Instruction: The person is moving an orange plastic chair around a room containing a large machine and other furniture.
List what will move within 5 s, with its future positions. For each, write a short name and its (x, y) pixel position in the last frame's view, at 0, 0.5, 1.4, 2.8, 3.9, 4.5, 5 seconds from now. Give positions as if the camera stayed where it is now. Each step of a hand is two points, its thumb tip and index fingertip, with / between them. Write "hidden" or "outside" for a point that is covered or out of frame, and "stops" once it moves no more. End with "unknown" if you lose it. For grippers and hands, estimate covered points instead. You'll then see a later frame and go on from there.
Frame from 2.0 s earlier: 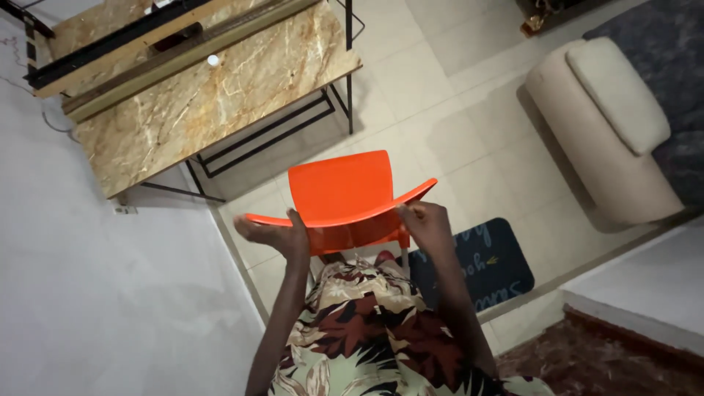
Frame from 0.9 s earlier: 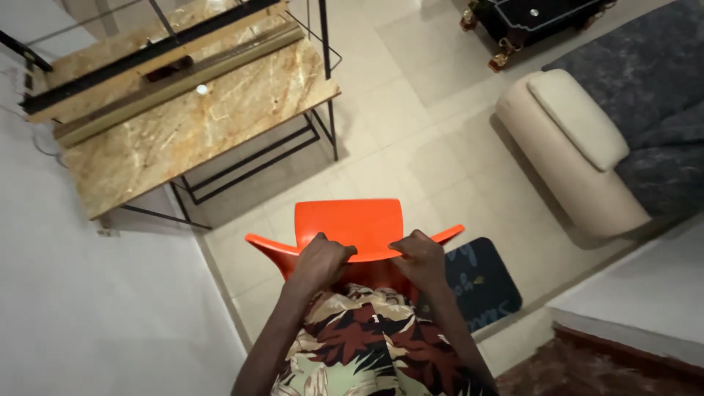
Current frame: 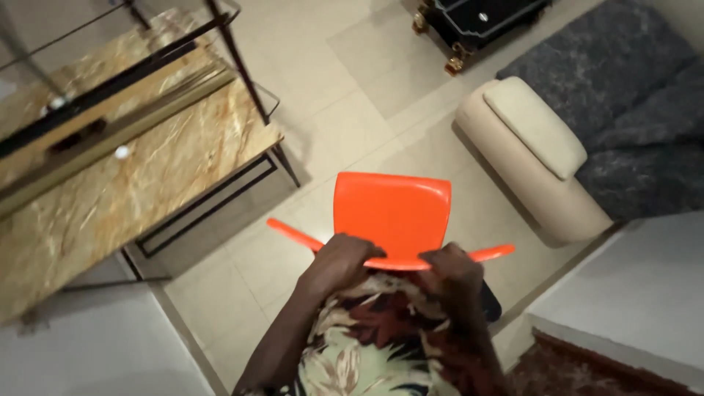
orange plastic chair: (391, 230) (402, 124) outside outside outside outside outside
left hand: (367, 269)/(383, 258) (385, 158)/(400, 148) (413, 4)/outside outside outside outside outside
right hand: (422, 270)/(423, 256) (437, 158)/(440, 146) outside outside outside outside outside

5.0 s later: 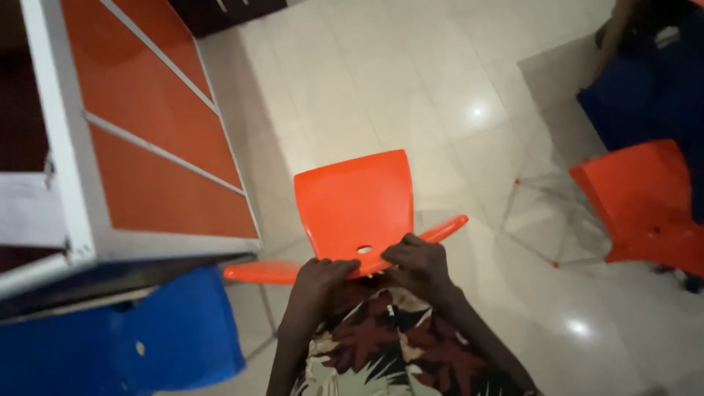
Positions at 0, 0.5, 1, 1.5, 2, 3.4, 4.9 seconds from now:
orange plastic chair: (359, 223) (305, 155) (276, 96) (270, 67) (232, 31) (210, 26) (214, 24)
left hand: (356, 297)/(357, 269) (289, 190)/(284, 180) (267, 98)/(259, 92) (244, 61)/(247, 53) (205, 28)/(206, 20) (217, 49)/(208, 39) outside
right hand: (391, 275)/(387, 260) (320, 170)/(315, 157) (295, 79)/(288, 65) (276, 35)/(270, 21) (230, 9)/outside (238, 37)/(237, 16) outside

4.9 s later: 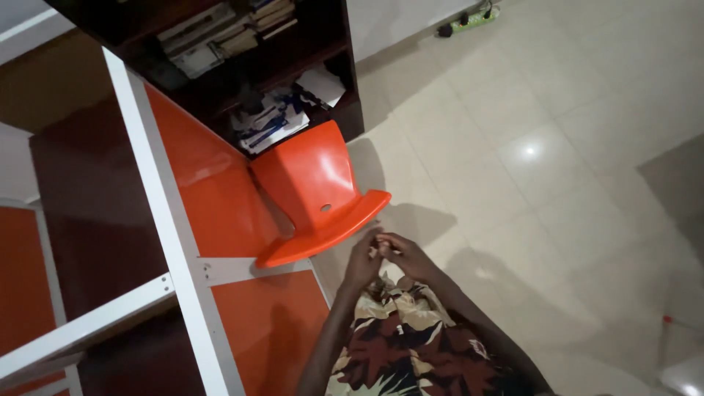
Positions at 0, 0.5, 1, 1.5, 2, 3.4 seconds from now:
left hand: (385, 248)/(381, 228) (448, 288)/(447, 274) (505, 365)/(494, 346) outside outside outside
right hand: (380, 252)/(374, 238) (456, 313)/(440, 284) (511, 389)/(485, 356) outside outside outside

